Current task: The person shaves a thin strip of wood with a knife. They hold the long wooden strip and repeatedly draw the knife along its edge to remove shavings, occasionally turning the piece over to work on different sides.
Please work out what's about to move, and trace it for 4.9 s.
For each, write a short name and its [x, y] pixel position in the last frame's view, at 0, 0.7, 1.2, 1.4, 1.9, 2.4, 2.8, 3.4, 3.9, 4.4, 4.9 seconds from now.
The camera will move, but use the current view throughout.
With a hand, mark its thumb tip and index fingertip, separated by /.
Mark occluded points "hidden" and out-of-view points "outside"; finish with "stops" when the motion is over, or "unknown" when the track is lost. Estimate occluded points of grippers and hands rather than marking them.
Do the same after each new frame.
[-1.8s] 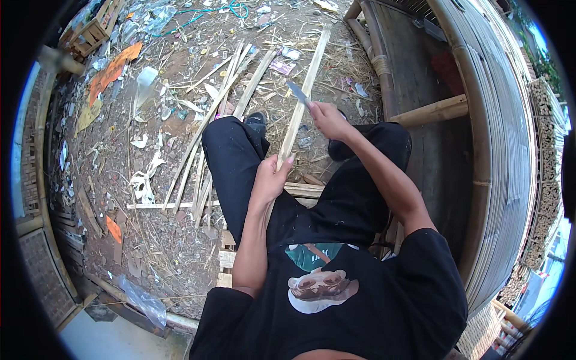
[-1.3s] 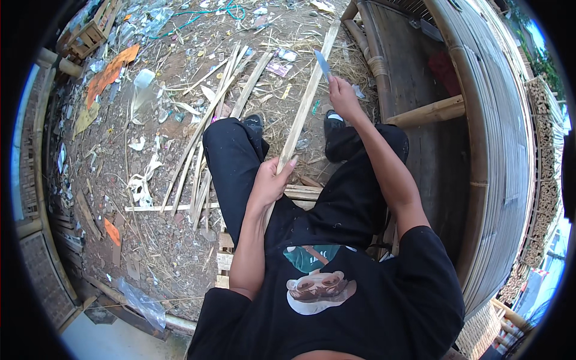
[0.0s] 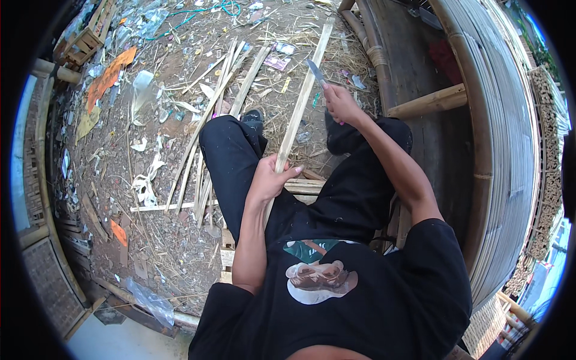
knife with pink handle: [323, 83] [320, 85] [320, 94] [320, 91] [320, 75] [322, 89] [323, 81] [322, 92] [319, 80] [319, 95] [314, 79]
right hand: [324, 82]/[327, 98] [322, 82]/[325, 97] [321, 92]/[323, 108] [323, 86]/[322, 103] [322, 69]/[320, 86] [326, 85]/[327, 103] [327, 76]/[327, 90] [327, 84]/[329, 103] [325, 72]/[324, 90] [323, 88]/[326, 105] [319, 75]/[320, 94]

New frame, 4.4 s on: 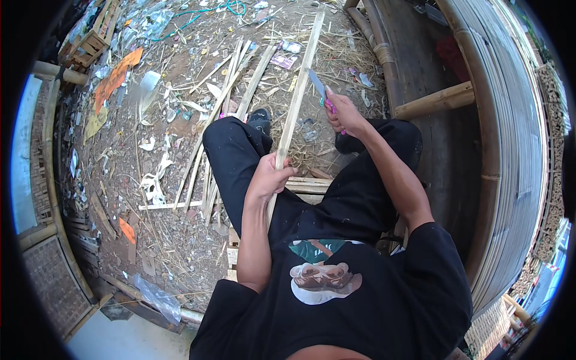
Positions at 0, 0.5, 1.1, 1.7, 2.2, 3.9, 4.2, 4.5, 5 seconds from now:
long pale wooden strip: [285, 140] [292, 143] [291, 143] [287, 142] [293, 143] stops
knife with pink handle: [325, 96] [320, 80] [327, 85] [319, 94] [328, 79] [318, 105] [317, 111] [321, 108] [313, 122]
left hand: [298, 169]/[288, 164] [301, 172]/[290, 167] [301, 171]/[291, 166] [297, 170]/[289, 164] [301, 171]/[292, 166] [301, 169]/[296, 167] [301, 167]/[295, 165] [305, 166]/[297, 166] [302, 152]/[301, 152]
right hand: [329, 89]/[332, 107] [324, 76]/[326, 95] [331, 79]/[331, 98] [319, 93]/[324, 108] [329, 74]/[331, 89] [325, 99]/[329, 109] [318, 113]/[322, 116] [320, 110]/[324, 108] [312, 124]/[323, 125]

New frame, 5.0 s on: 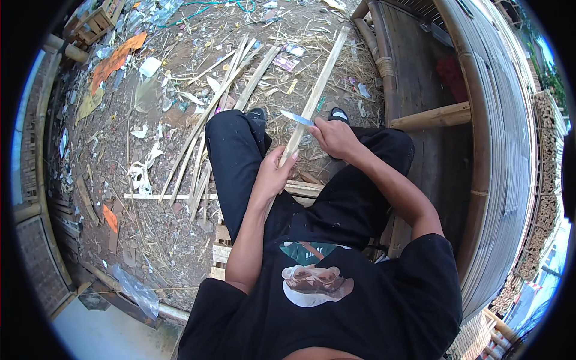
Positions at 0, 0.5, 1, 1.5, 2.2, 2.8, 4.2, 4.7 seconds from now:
long pale wooden strip: [293, 143] [291, 144] [291, 140] [289, 155] [299, 138] [288, 139] stops
knife with pink handle: [311, 124] [309, 112] [346, 80] [336, 85] [335, 86] [312, 104] [310, 99] [300, 117]
left hand: [297, 152]/[296, 153] [294, 153]/[287, 156] [292, 152]/[291, 156] [309, 132]/[302, 137] [307, 123]/[310, 137] [290, 137]/[291, 154] [292, 141]/[288, 154] [290, 142]/[285, 155]
right hand: [309, 126]/[320, 128] [310, 112]/[320, 119] [344, 72]/[337, 88] [324, 80]/[333, 93] [330, 83]/[331, 97] [311, 105]/[319, 110] [309, 104]/[315, 114] [302, 116]/[306, 125]

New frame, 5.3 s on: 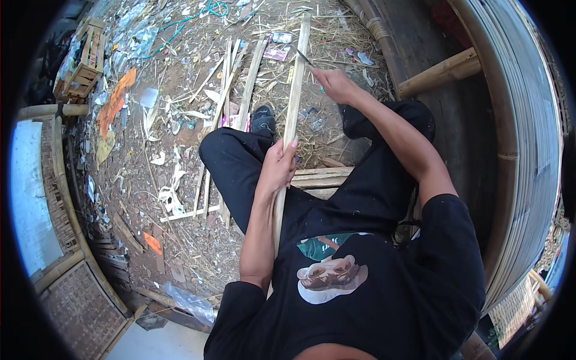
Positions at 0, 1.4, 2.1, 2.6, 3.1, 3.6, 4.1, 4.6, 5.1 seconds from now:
long pale wooden strip: [290, 133] [284, 158] [288, 158] [287, 140] stops
knife with pink handle: [311, 66] [310, 58] [325, 46] [306, 90] [296, 107] [312, 75] [315, 77] [296, 118] [307, 85]
left hand: [295, 138]/[294, 152] [283, 176]/[284, 189] [287, 174]/[288, 186] [295, 148]/[295, 154] [295, 147]/[293, 155] [295, 148]/[292, 154] [295, 149]/[290, 156] stops
right hand: [309, 74]/[317, 83] [311, 64]/[317, 76] [325, 46]/[330, 62] [312, 87]/[316, 90] [298, 108]/[303, 105] [315, 73]/[319, 74] [317, 80]/[320, 80] [303, 116]/[306, 114] [311, 86]/[314, 89]

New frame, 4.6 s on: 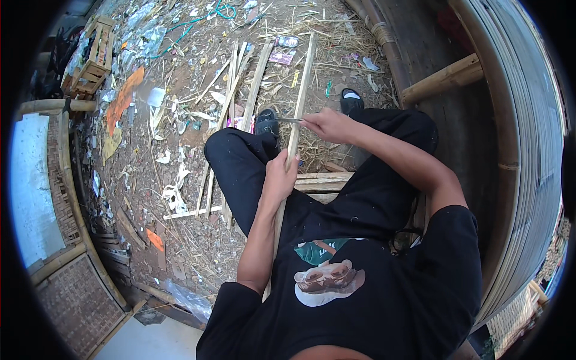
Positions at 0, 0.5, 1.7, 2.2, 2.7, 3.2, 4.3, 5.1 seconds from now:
knife with pink handle: [300, 121] [312, 88] [306, 106] [324, 81] [322, 79] [307, 92] [320, 84] [304, 132]
left hand: [298, 154]/[292, 162] [299, 155]/[293, 161] [299, 156]/[292, 161] [301, 159]/[295, 163] [295, 157]/[290, 161] [295, 159]/[289, 164] [298, 145]/[305, 157] [298, 147]/[301, 153]
right hand: [306, 118]/[309, 117] [315, 88]/[319, 92] [310, 105]/[313, 108] [325, 78]/[330, 84] [323, 79]/[328, 85] [312, 89]/[317, 94] [305, 83]/[305, 96] [309, 128]/[313, 127]

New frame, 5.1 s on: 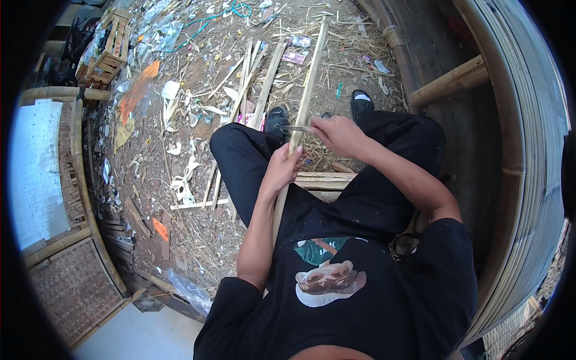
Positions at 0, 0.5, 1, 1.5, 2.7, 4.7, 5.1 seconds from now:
knife with pink handle: [308, 130] [321, 102] [310, 112] [304, 124] [316, 99] stops
right hand: [312, 126]/[317, 125] [321, 104]/[330, 107] [311, 113]/[320, 117] [306, 118]/[315, 121] [315, 100]/[323, 105] stops

